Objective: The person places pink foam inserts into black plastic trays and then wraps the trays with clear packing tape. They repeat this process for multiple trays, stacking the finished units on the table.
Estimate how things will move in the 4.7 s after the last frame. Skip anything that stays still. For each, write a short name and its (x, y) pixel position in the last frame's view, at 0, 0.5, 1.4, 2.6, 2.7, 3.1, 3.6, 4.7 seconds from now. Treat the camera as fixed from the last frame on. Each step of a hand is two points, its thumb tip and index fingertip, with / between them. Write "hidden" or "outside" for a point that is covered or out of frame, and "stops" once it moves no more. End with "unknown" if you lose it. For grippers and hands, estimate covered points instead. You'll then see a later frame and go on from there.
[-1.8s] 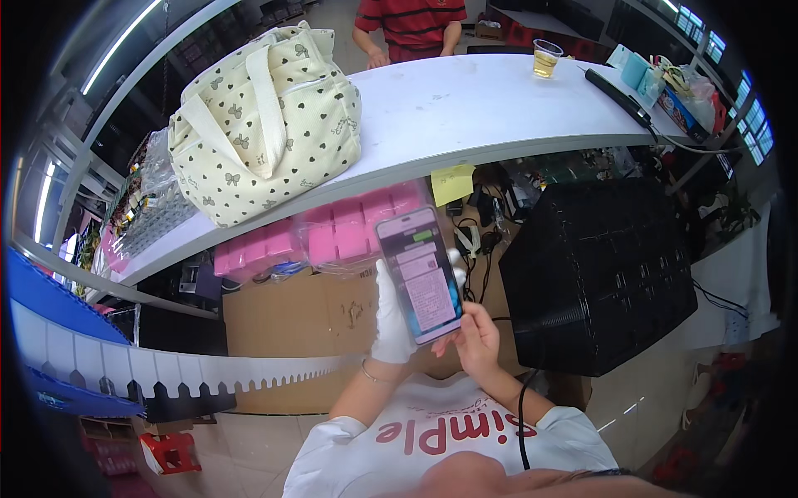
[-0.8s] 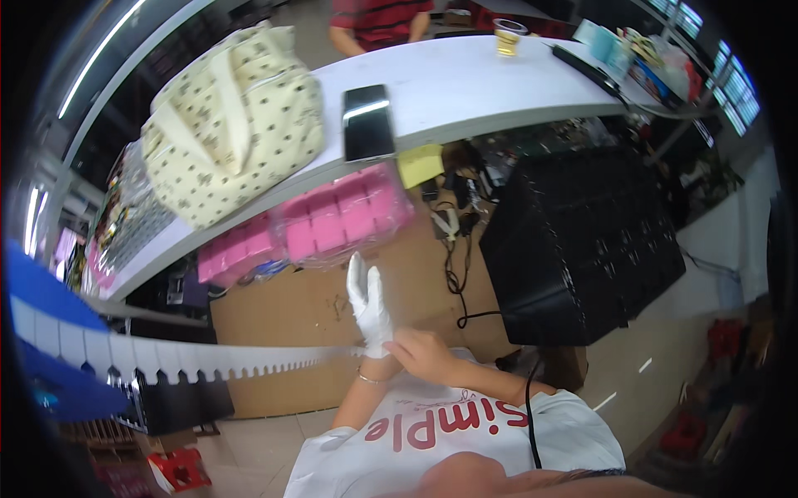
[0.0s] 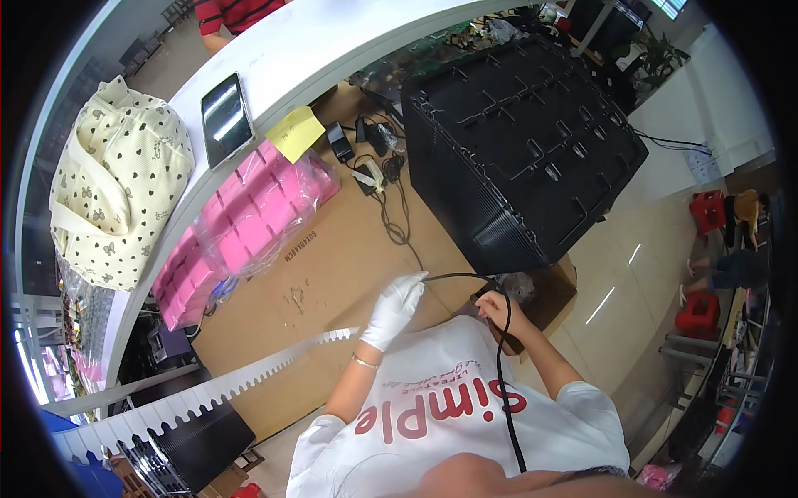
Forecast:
black cable: (455, 275) (456, 288) (461, 278) (447, 269) (449, 267) (459, 267) (453, 271) (465, 303)
left hand: (421, 288)/(423, 276) (432, 296)/(433, 289) (440, 294)/(447, 285) (419, 245)/(419, 242) (423, 241)/(423, 239) (431, 245)/(428, 233) (423, 281)/(420, 267) (450, 300)/(453, 296)
right hand: (480, 303)/(478, 305) (489, 298)/(481, 310) (447, 295)/(445, 277) (446, 277)/(444, 268) (449, 276)/(448, 266) (462, 279)/(454, 259) (460, 288)/(452, 265) (494, 315)/(490, 311)

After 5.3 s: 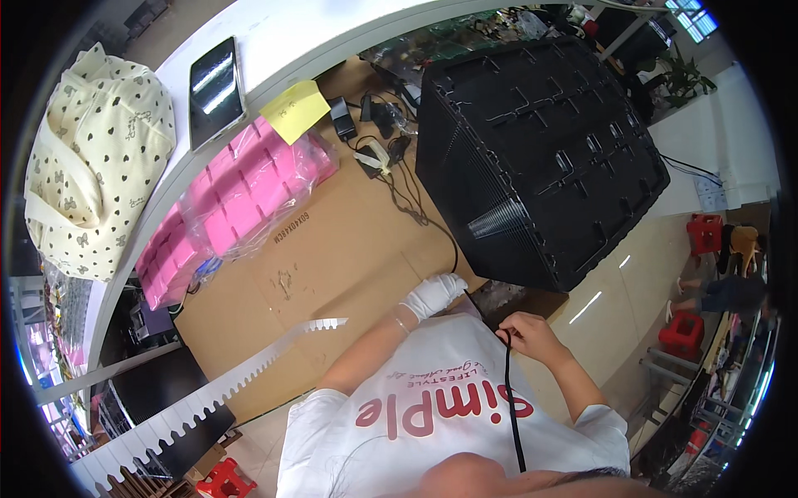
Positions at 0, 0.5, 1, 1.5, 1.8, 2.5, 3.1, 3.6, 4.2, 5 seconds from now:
black plastic tray: (561, 149) (561, 149) (561, 149) (557, 149) (556, 148) (556, 141) (537, 153) (484, 210) (347, 275) (342, 256)
left hand: (460, 291)/(461, 289) (468, 296)/(474, 293) (454, 252)/(456, 238) (526, 214)/(513, 201) (527, 207)/(519, 200) (552, 195)/(533, 202) (457, 233)/(462, 233) (368, 305)/(377, 281) (290, 358)/(293, 356) (298, 337)/(300, 332)
right hand: (501, 334)/(506, 329) (508, 333)/(501, 329) (575, 266)/(570, 255) (573, 261)/(562, 249) (578, 260)/(563, 249) (593, 252)/(579, 243) (588, 261)/(561, 256) (616, 241)/(591, 234) (468, 242)/(434, 267) (432, 218)/(410, 240)

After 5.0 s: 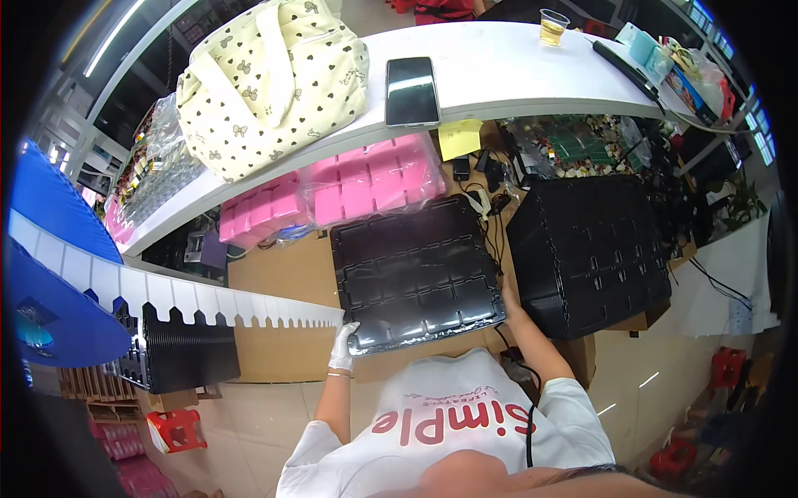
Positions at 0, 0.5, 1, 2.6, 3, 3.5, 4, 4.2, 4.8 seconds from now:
long white sticker strip: (187, 296) (187, 296) (230, 258) (236, 323) (227, 324) (221, 300) (248, 273) (244, 259) (237, 224)
left hand: (352, 326)/(355, 323) (346, 318)/(319, 309) (300, 301)/(313, 298) (353, 289)/(360, 285) (353, 289)/(362, 288) (325, 302)/(336, 302) (322, 333)/(325, 338) (330, 320)/(332, 325) (344, 309)/(340, 316)
right hand: (505, 273)/(479, 286) (489, 296)/(491, 286) (398, 297)/(388, 280) (498, 338)/(492, 338) (504, 369)/(508, 378) (456, 374)/(455, 368) (512, 387)/(511, 391) (507, 406)/(508, 404) (491, 381)/(498, 378)

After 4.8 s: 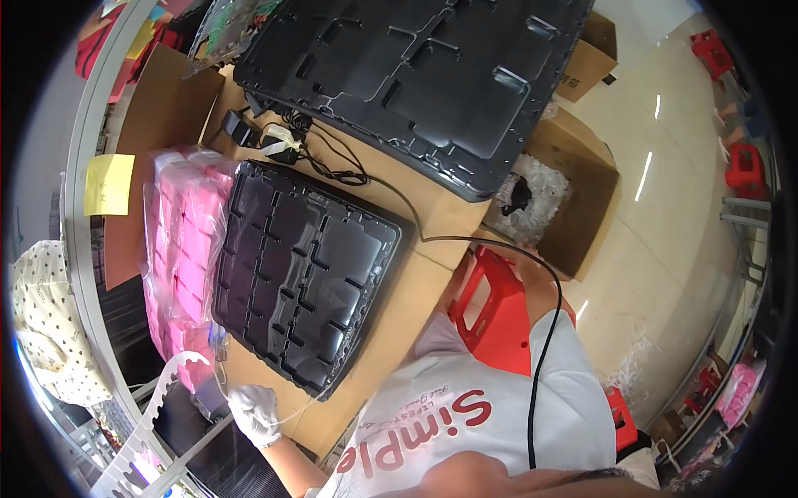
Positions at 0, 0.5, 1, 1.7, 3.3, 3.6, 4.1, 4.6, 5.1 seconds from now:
long white sticker strip: (156, 398) (162, 409) (157, 389) (186, 424) (219, 435) (242, 458) (244, 467) (252, 466) (224, 447)
left hand: (238, 401)/(247, 406) (244, 404)/(247, 405) (228, 454)/(249, 456) (229, 395)/(240, 372) (276, 345)/(282, 339) (280, 346)/(285, 343) (271, 349)/(279, 345) (282, 347)/(286, 341) (273, 328)/(276, 327)
right hand: (516, 255)/(521, 245) (539, 259)/(539, 257) (335, 429)/(322, 405) (275, 388)/(283, 382) (245, 291)/(245, 286) (245, 291)/(247, 289) (247, 291)/(249, 280) (251, 302)/(250, 298) (276, 315)/(281, 309)

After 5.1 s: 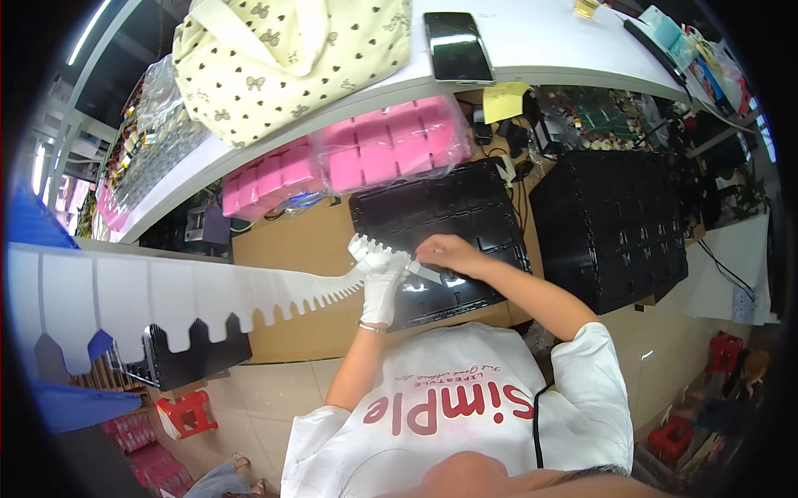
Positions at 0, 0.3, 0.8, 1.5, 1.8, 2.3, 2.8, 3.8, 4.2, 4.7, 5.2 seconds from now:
long white sticker strip: (231, 293) (242, 296) (233, 321) (238, 334) (231, 318) (244, 196) (364, 213) (380, 206) (359, 208) (375, 207) (332, 215)
small translucent sticker: hidden (430, 262) (474, 182) (474, 183) (471, 188) hidden hidden hidden hidden hidden hidden
left hand: (402, 259)/(402, 259) (419, 255)/(420, 253) (401, 258)/(401, 255) (395, 264)/(393, 261) (392, 269)/(387, 264) (395, 290)/(395, 282) (381, 310)/(385, 308) (358, 326)/(359, 320) (345, 329)/(345, 323) (350, 329)/(345, 317) (403, 307)/(402, 303)
right hand: (421, 256)/(420, 254) (432, 266)/(437, 261) (474, 180)/(478, 178) (473, 178)/(481, 178) (471, 190)/(476, 188) (426, 263)/(429, 267) (399, 314)/(401, 311) (402, 304)/(404, 297) (402, 303)/(406, 296) (404, 309)/(406, 306) (416, 304)/(415, 300)

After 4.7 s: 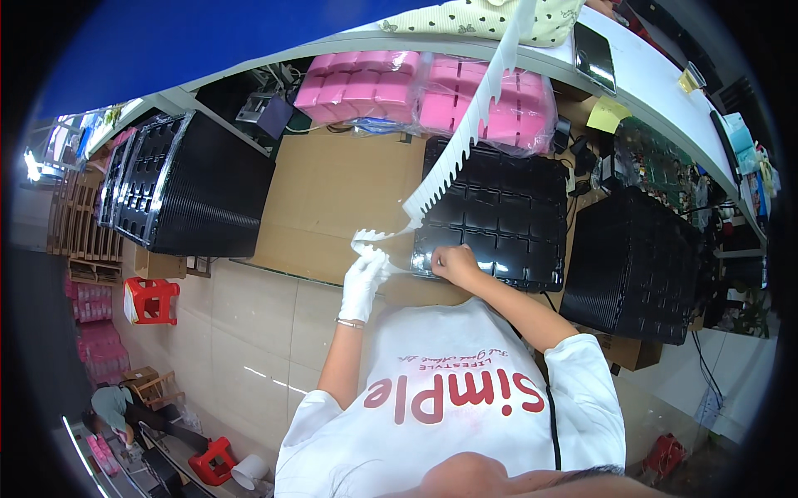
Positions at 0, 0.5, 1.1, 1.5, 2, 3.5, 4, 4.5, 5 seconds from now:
long white sticker strip: (451, 156) (484, 136) (502, 121) (618, 146) (652, 155) (463, 137) (413, 64) stops
small translucent sticker: hidden hidden (479, 267) (528, 278) (528, 277) (521, 277) hidden hidden hidden
left hand: (380, 257)/(377, 246) (444, 255)/(444, 252) (483, 256)/(485, 254) (472, 252)/(473, 252) (467, 252)/(469, 250) (370, 234)/(372, 228) (354, 298)/(350, 286) (449, 155)/(446, 145) (427, 142)/(422, 135)
right hand: (436, 262)/(438, 260) (458, 257)/(456, 254) (498, 274)/(502, 269) (543, 275)/(546, 275) (538, 272)/(546, 272) (548, 363)/(547, 365) (514, 344)/(513, 345) (511, 144)/(511, 136) (461, 146)/(463, 133)

